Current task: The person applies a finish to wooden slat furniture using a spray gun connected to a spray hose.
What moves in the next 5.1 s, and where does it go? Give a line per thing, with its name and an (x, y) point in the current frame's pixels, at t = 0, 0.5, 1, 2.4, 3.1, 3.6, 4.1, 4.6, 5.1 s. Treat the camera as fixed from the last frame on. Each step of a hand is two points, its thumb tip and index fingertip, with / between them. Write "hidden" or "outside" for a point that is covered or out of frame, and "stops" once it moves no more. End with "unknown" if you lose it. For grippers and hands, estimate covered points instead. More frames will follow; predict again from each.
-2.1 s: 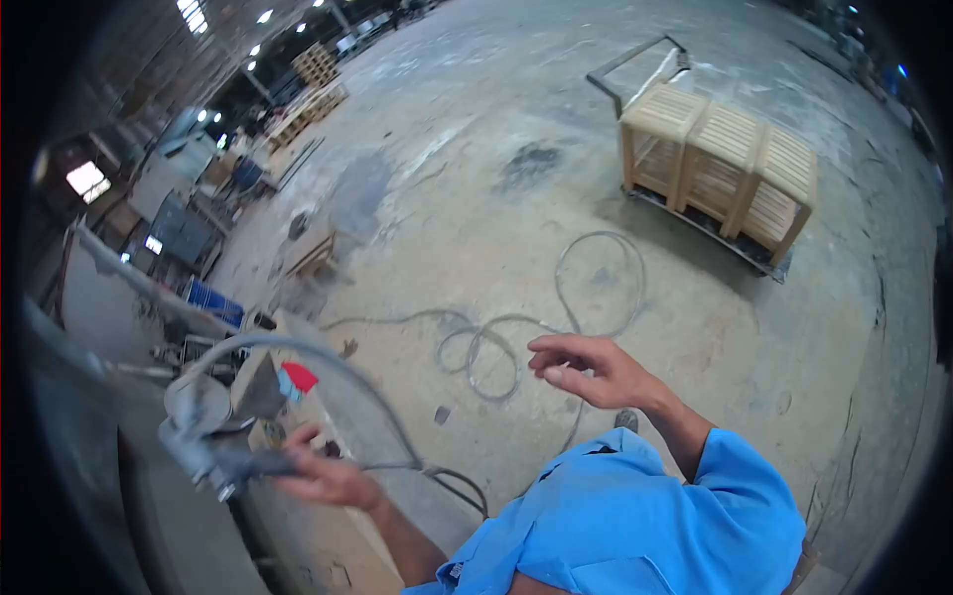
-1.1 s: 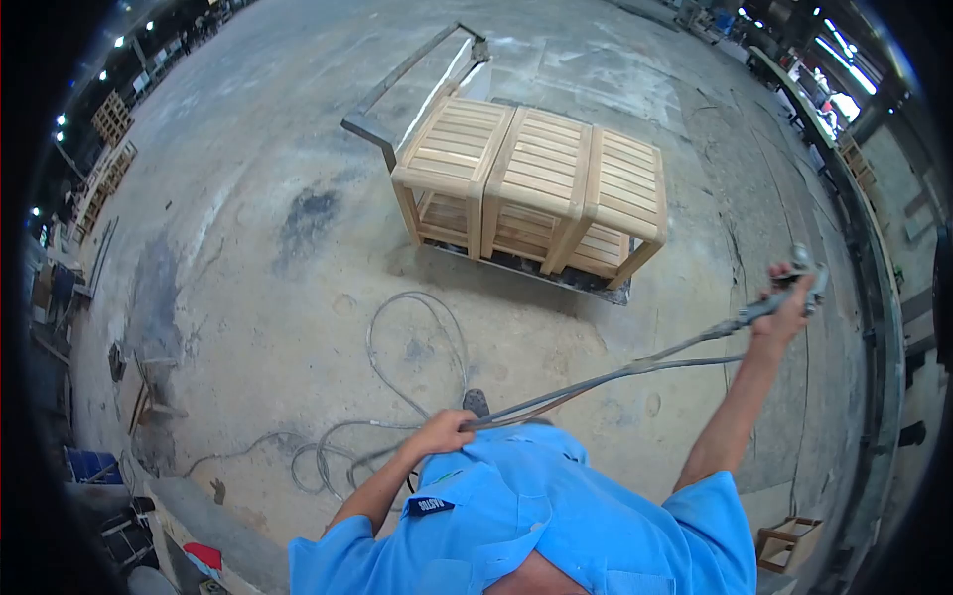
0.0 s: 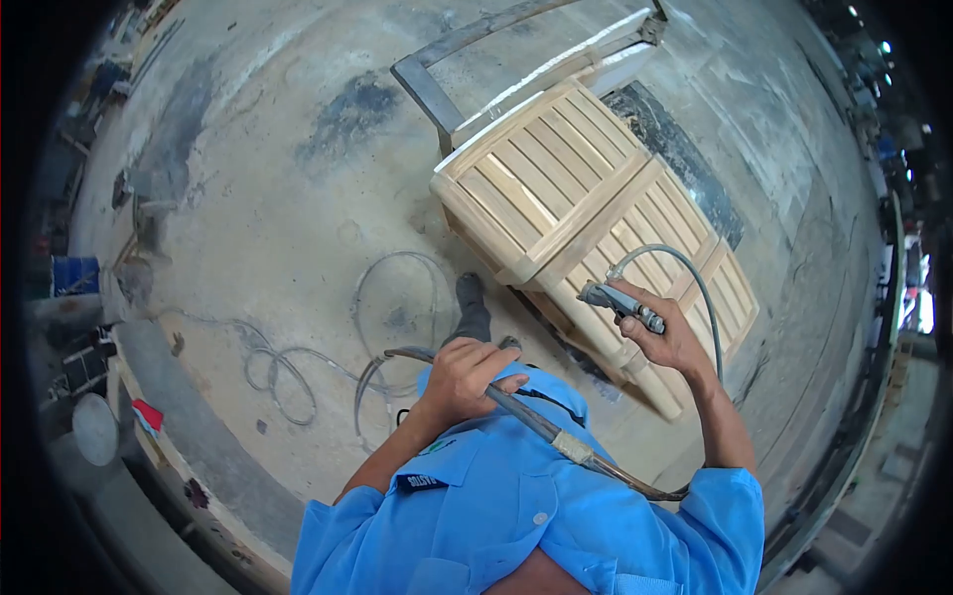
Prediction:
metal spray gun: (618, 303) (558, 122) (570, 141) (579, 160) (585, 160) (538, 163) (582, 237) (503, 147) (523, 178)
long grey spray hose: (533, 421) (518, 315) (538, 284) (550, 303) (561, 314) (552, 318) (570, 319) (517, 319) (503, 315)
left hand: (524, 376)/(513, 352) (501, 275)/(490, 259) (518, 251)/(510, 236) (530, 267)/(522, 250) (536, 273)/(529, 257) (526, 281)/(517, 268) (547, 287)/(540, 271) (495, 282)/(488, 268) (480, 276)/(473, 261)
right hand: (617, 324)/(610, 287) (559, 136)/(551, 114) (568, 152)/(564, 139) (576, 175)/(570, 151) (583, 178)/(573, 153) (541, 186)/(526, 151) (580, 257)/(568, 228) (504, 168)/(490, 137) (520, 196)/(512, 168)

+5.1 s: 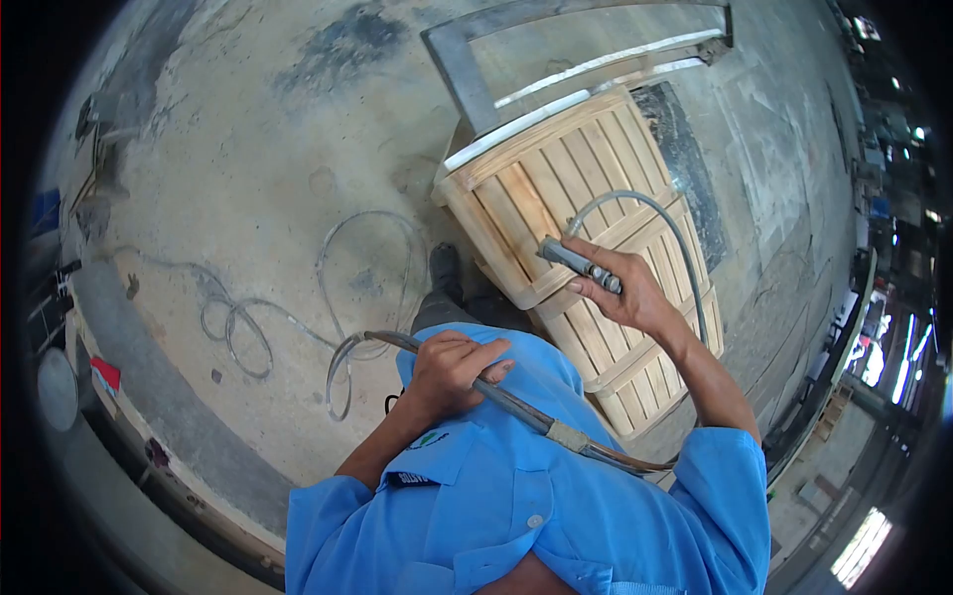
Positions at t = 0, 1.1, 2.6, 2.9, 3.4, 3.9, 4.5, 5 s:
metal spray gun: (576, 263) (709, 266) (720, 171) (727, 194) (715, 235) (702, 205) (742, 328) (759, 286)
long grey spray hose: (529, 415) (586, 390) (585, 357) (585, 356) (592, 378) (590, 390) (603, 420) (599, 410)
left hand: (507, 364)/(503, 346) (587, 350)/(586, 333) (582, 312)/(580, 295) (583, 305)/(576, 289) (599, 335)/(596, 320) (591, 345)/(589, 331) (613, 379)/(616, 368) (608, 370)/(609, 357)
right hand: (570, 287)/(565, 243) (703, 269)/(707, 251) (710, 171)/(715, 151) (717, 196)/(720, 177) (706, 237)/(710, 217) (693, 210)/(693, 185) (742, 329)/(737, 320) (761, 280)/(750, 281)

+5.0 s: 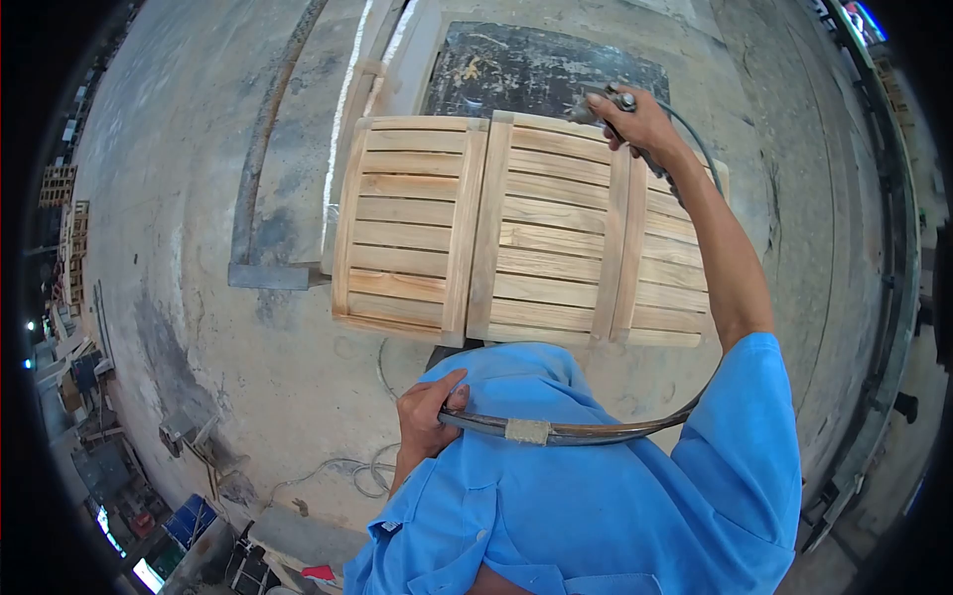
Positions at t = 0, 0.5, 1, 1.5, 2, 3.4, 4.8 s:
metal spray gun: (606, 104) (672, 135) (626, 169) (650, 379) (608, 444) (596, 455) (527, 280)
long grey spray hose: (488, 425) (497, 422) (496, 438) (506, 445) (430, 449) (447, 487) (400, 398)
left hand: (467, 386)/(462, 374) (477, 380)/(473, 365) (472, 394)/(468, 382) (498, 399)/(508, 384) (437, 405)/(450, 397) (450, 456)/(458, 448) (403, 352)/(410, 342)
right hand: (588, 100)/(598, 109) (658, 126)/(663, 141) (617, 172)/(617, 160) (644, 382)/(648, 364) (598, 445)/(620, 431) (578, 456)/(609, 443) (508, 292)/(533, 260)

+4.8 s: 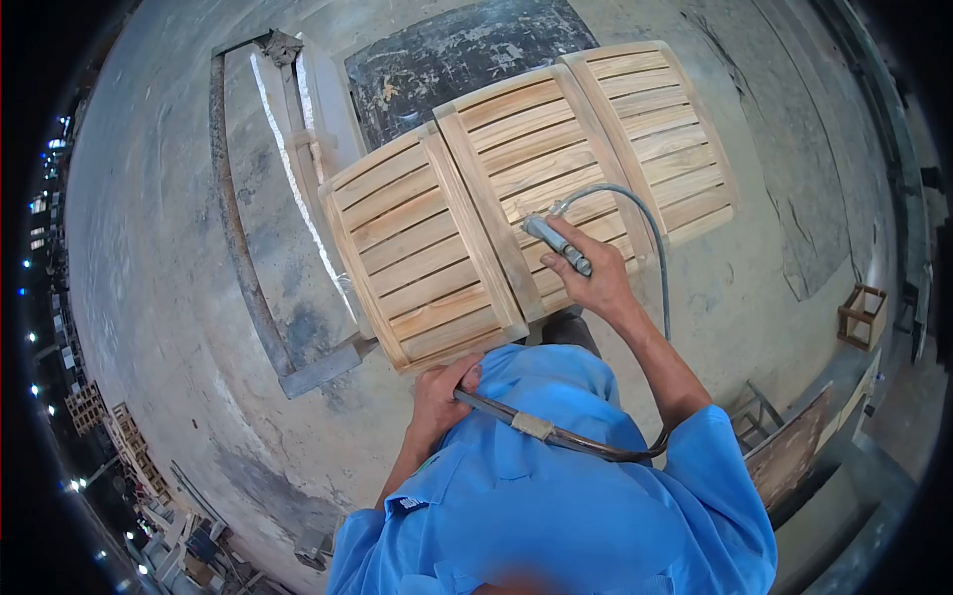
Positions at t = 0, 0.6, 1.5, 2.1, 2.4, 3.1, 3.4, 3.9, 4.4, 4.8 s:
metal spray gun: (554, 241) (653, 207) (385, 242) (462, 284) (443, 316) (464, 355) (443, 379) (437, 409) (463, 417) (544, 407)
long grey spray hose: (499, 412) (632, 370) (444, 460) (386, 463) (383, 467) (400, 469) (402, 472) (409, 471) (418, 469) (425, 468)
left hand: (479, 370)/(480, 357) (589, 371)/(594, 333) (403, 432)/(395, 422) (359, 430)/(355, 417) (358, 435)/(358, 424) (376, 434)/(375, 424) (381, 435)/(380, 424) (390, 434)/(390, 423) (399, 431)/(400, 420) (407, 429)/(409, 417)
right hand: (543, 261)/(549, 220) (654, 221)/(646, 190) (376, 259)/(374, 225) (450, 293)/(463, 259) (431, 325)/(440, 291) (451, 364)/(460, 333) (435, 390)/(439, 358) (432, 426)/(430, 392) (459, 424)/(466, 394) (530, 418)/(550, 391)

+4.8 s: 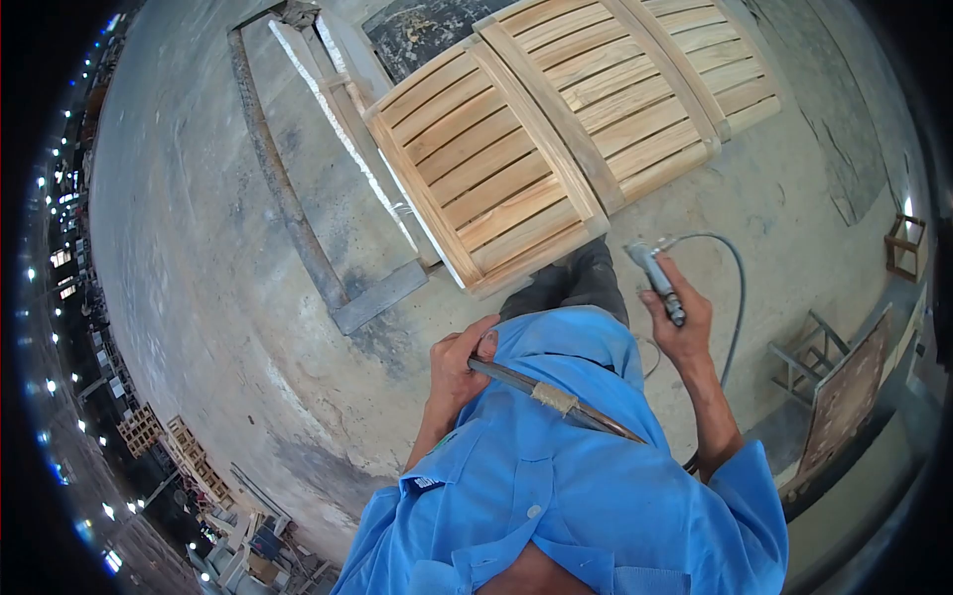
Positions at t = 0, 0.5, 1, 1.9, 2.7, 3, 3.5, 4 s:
metal spray gun: (654, 277) (576, 321) (569, 341) (587, 348) (809, 333) (823, 299) (832, 179) (821, 128)
long grey spray hose: (518, 381) (521, 385) (532, 385) (577, 416) (738, 409) (771, 360) (805, 259) (829, 194)
left hand: (493, 332)/(494, 317) (495, 336)/(497, 324) (508, 335)/(506, 330) (549, 376)/(532, 397) (737, 372)/(721, 385) (772, 320)/(757, 329) (792, 216)/(779, 229) (803, 165)/(799, 182)
right hand: (638, 295)/(659, 254) (569, 352)/(569, 306) (568, 365)/(562, 320) (589, 375)/(577, 336) (799, 346)/(814, 319) (816, 311)/(827, 285) (826, 193)/(829, 160) (823, 144)/(809, 112)

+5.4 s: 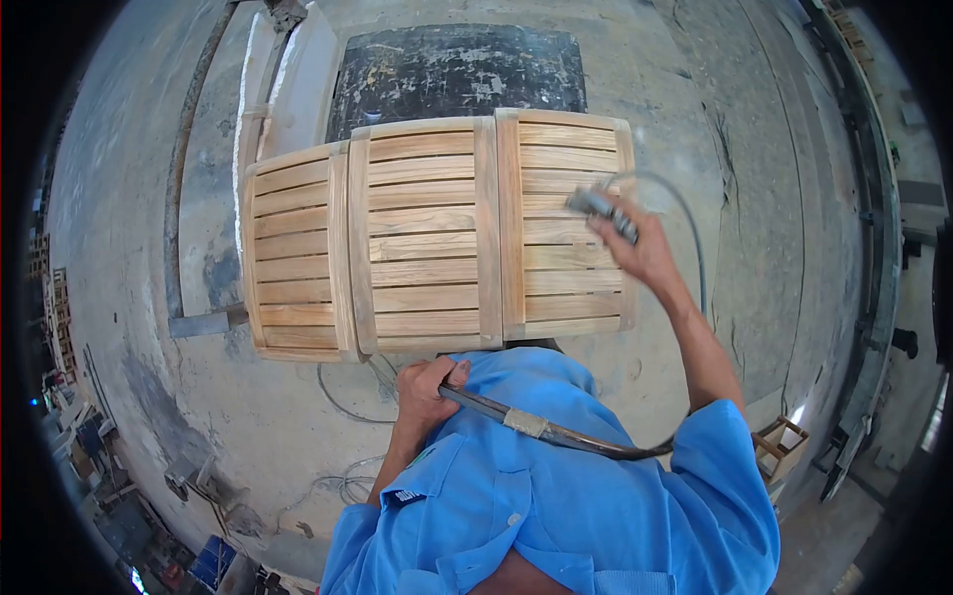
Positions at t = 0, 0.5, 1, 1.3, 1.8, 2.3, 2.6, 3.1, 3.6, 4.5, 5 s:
metal spray gun: (602, 211) (704, 198) (697, 223) (687, 210) (659, 222) (662, 251) (614, 271) (636, 259) (661, 267) (605, 307) (687, 329)
long grey spray hose: (490, 408) (479, 392) (476, 395) (470, 398) (479, 399) (491, 396) (502, 404) (500, 407) (502, 405) (510, 404) (531, 403)
left hand: (467, 363)/(450, 378) (466, 342)/(450, 356) (467, 343)/(450, 360) (452, 346)/(445, 361) (470, 344)/(453, 360) (487, 343)/(466, 357) (497, 352)/(474, 370) (493, 355)/(471, 371) (495, 353)/(474, 370) (506, 353)/(483, 370) (528, 353)/(507, 367)
right hand: (590, 225)/(595, 192) (700, 195)/(699, 191) (694, 218)/(690, 210) (678, 210)/(688, 196) (650, 226)/(659, 207) (658, 254)/(672, 237) (601, 281)/(612, 252) (629, 262)/(647, 238) (647, 273)/(661, 251) (592, 318)/(608, 286) (678, 332)/(690, 315)

